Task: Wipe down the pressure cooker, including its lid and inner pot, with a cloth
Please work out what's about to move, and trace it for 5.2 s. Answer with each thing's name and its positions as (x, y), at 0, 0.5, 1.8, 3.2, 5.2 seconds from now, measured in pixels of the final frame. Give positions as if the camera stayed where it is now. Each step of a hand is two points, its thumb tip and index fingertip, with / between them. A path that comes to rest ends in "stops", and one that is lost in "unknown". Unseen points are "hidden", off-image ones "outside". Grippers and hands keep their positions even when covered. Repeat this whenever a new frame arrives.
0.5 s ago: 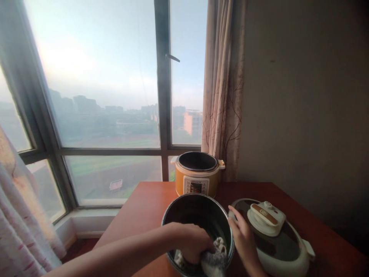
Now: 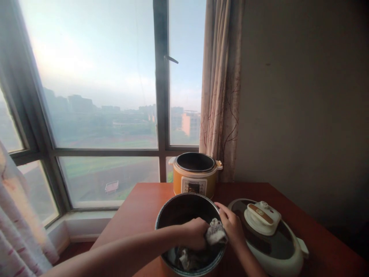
grey-white cloth: (213, 235) (210, 225) hidden (217, 249) (210, 245)
black inner pot: (191, 234) (188, 232) (189, 232) (194, 235) (183, 239)
left hand: (205, 249)/(209, 244) (205, 241)/(212, 232) unknown
right hand: (220, 209)/(213, 205) (214, 202)/(209, 200) (218, 234)/(222, 222) (221, 204)/(217, 201) (211, 207)/(210, 201)

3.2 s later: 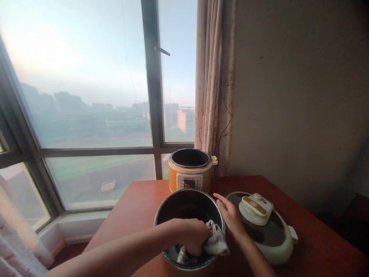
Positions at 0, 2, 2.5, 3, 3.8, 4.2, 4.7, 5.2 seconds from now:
grey-white cloth: (212, 242) (206, 239) (193, 227) (212, 232) (204, 223) (210, 222) (205, 248) (203, 222)
black inner pot: (190, 230) (179, 235) (180, 234) (188, 230) (191, 229) (192, 227) (195, 229) (196, 227)
left hand: (197, 256)/(203, 250) (194, 256)/(199, 253) (194, 214)/(198, 208) (200, 255)/(213, 246) (208, 215)/(212, 211) (215, 229)/(218, 216) (193, 248)/(199, 250) (190, 224)/(196, 219)
right hand: (216, 199)/(212, 195) (206, 201)/(205, 196) (216, 215)/(214, 209) (221, 218)/(216, 213) (226, 215)/(222, 209) (222, 227)/(220, 216) (224, 225)/(224, 215) (225, 226)/(225, 215)

